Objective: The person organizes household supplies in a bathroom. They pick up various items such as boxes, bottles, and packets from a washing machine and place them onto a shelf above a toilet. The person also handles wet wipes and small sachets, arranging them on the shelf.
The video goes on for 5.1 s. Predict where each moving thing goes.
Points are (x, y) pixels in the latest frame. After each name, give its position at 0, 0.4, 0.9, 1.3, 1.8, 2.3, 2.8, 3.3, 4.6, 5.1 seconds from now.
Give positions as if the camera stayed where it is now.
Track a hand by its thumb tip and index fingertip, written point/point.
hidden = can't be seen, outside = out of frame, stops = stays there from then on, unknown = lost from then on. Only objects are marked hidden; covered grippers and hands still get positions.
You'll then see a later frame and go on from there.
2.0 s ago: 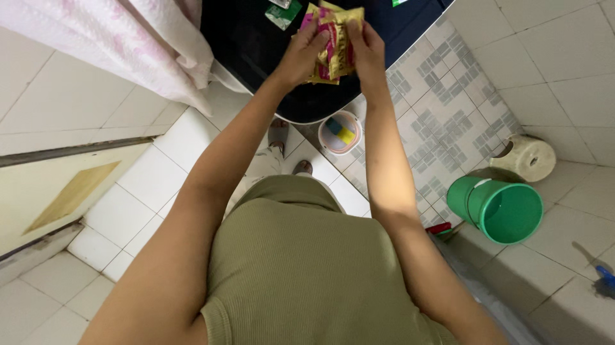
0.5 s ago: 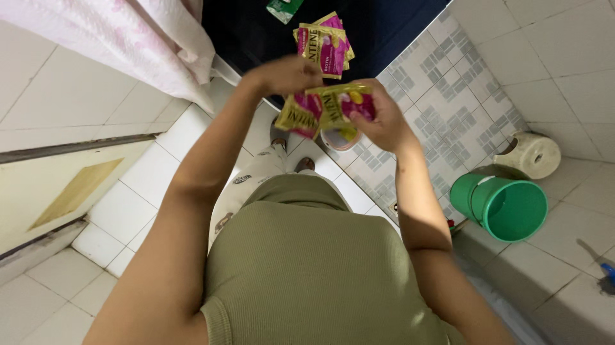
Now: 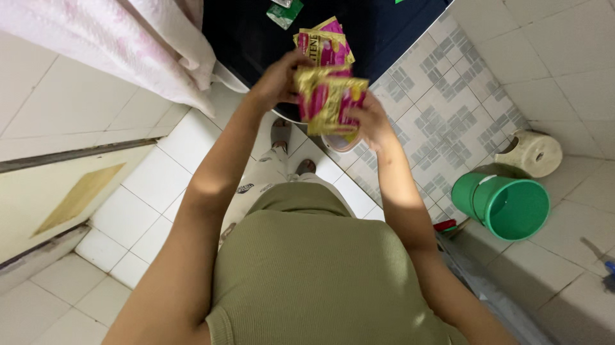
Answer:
bunch of pink and gold Pantene sachets: (332, 99) (353, 57) (331, 74) (333, 115) (333, 70) (322, 54) (325, 63) (325, 57) (392, 240) (413, 341)
left hand: (301, 56)/(314, 65) (302, 66)/(292, 56) (312, 74)/(312, 69) (334, 129)/(335, 114) (330, 95)/(317, 77) (318, 73)/(287, 50) (318, 83)/(311, 61) (314, 81)/(307, 46) (398, 251)/(405, 232) outside/(416, 334)
right hand: (345, 110)/(343, 87) (377, 67)/(372, 43) (350, 83)/(348, 65) (346, 117)/(351, 96) (348, 80)/(359, 49) (331, 63)/(355, 24) (321, 79)/(355, 37) (335, 61)/(349, 39) (410, 248)/(404, 237) outside/(419, 340)

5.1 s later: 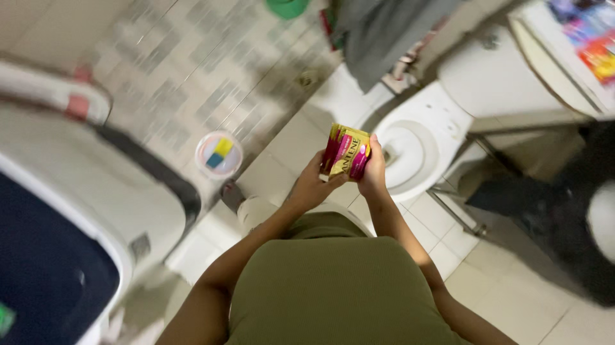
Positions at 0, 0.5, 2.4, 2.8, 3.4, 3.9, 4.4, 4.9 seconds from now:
bunch of pink and gold Pantene sachets: (347, 153) (450, 129) hidden hidden hidden hidden hidden hidden
left hand: (346, 175)/(336, 152) (435, 136)/(435, 125) outside outside (579, 87)/(589, 67) (425, 127)/(427, 109) (267, 151)/(261, 139) (75, 247)/(51, 246)
right hand: (376, 138)/(356, 138) (463, 152)/(466, 131) unknown

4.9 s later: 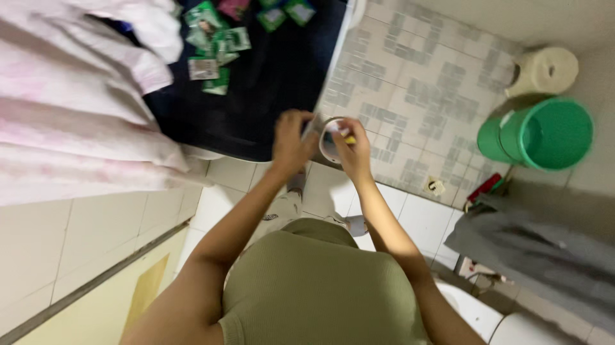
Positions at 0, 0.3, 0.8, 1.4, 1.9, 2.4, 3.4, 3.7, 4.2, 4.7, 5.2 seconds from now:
bunch of green Sunsilk sachets: (213, 46) (213, 46) (222, 76) (228, 80) (233, 94) (299, 106) (464, 265) (476, 312) (487, 344) outside outside
left hand: (314, 134)/(311, 117) (240, 96)/(208, 69) (235, 110)/(222, 98) (242, 115)/(213, 96) (233, 120)/(211, 104) (278, 118)/(278, 110) (444, 262)/(446, 256) (447, 287)/(460, 281) (482, 316)/(491, 318) outside outside
right hand: (336, 133)/(339, 124) (242, 66)/(245, 34) (214, 70)/(215, 35) (223, 83)/(230, 35) (234, 91)/(241, 70) (306, 99)/(321, 90) (471, 261)/(480, 257) (480, 320)/(503, 318) (475, 344)/(503, 343) outside outside

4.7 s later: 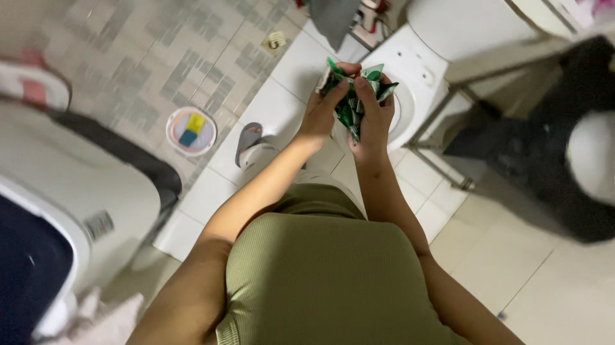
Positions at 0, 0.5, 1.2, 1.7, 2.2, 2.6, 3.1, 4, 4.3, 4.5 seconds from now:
bunch of green Sunsilk sachets: (354, 96) (363, 85) (348, 108) (338, 114) (334, 116) (332, 123) (321, 120) (321, 128) (331, 131) (345, 141)
left hand: (343, 80)/(353, 70) (356, 34)/(359, 53) (361, 88)/(371, 114) (364, 73)/(367, 117) (356, 62)/(363, 112) (341, 113)/(343, 130) (347, 100)/(342, 130) (316, 142)/(323, 144) (328, 150)/(332, 151) (348, 145)/(344, 153)
right hand: (361, 81)/(367, 74) (384, 76)/(393, 75) (362, 113)/(377, 101) (333, 112)/(360, 114) (319, 103)/(355, 118) (338, 115)/(361, 119) (331, 112)/(352, 107) (295, 135)/(348, 109) (298, 132)/(358, 111) (320, 137)/(366, 119)

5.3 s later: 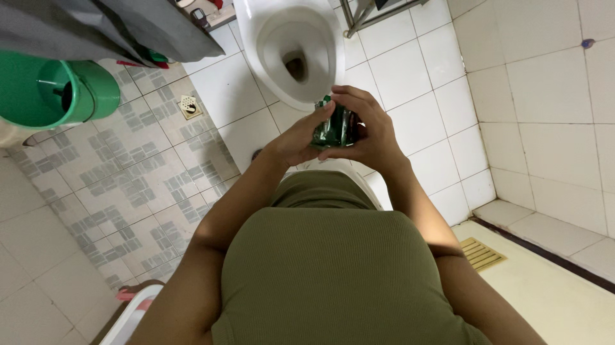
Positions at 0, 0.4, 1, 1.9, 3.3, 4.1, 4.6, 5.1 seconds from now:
bunch of green Sunsilk sachets: (335, 125) (310, 135) (276, 154) (282, 146) (295, 148) (294, 143) (305, 144) (331, 139)
left hand: (326, 100)/(352, 118) (303, 113)/(323, 131) (263, 134)/(287, 152) (269, 142)/(289, 142) (285, 141)/(302, 150) (276, 128)/(297, 138) (289, 136)/(308, 143) (314, 127)/(334, 142)
right hand: (317, 158)/(334, 96) (296, 162)/(311, 112) (270, 175)/(291, 126) (280, 154)/(301, 123) (274, 177)/(287, 121) (271, 162)/(294, 116) (283, 165)/(301, 117) (307, 157)/(327, 109)

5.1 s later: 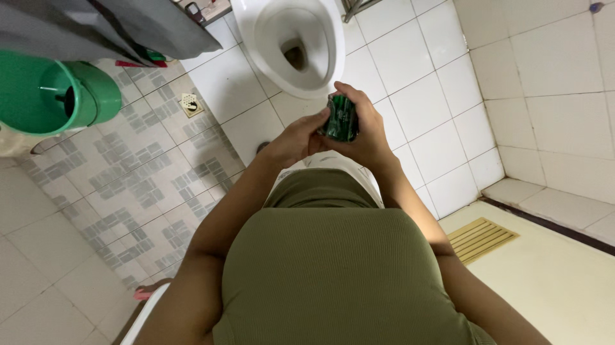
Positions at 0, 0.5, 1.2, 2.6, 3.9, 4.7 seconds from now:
bunch of green Sunsilk sachets: (340, 118) (364, 98) (345, 90) (255, 111) outside outside
left hand: (322, 108)/(343, 122) (358, 109)/(346, 105) (305, 87)/(309, 93) (272, 120)/(281, 109) outside outside
right hand: (317, 138)/(336, 85) (336, 115)/(360, 63) (330, 115)/(346, 72) (237, 144)/(234, 68) outside outside

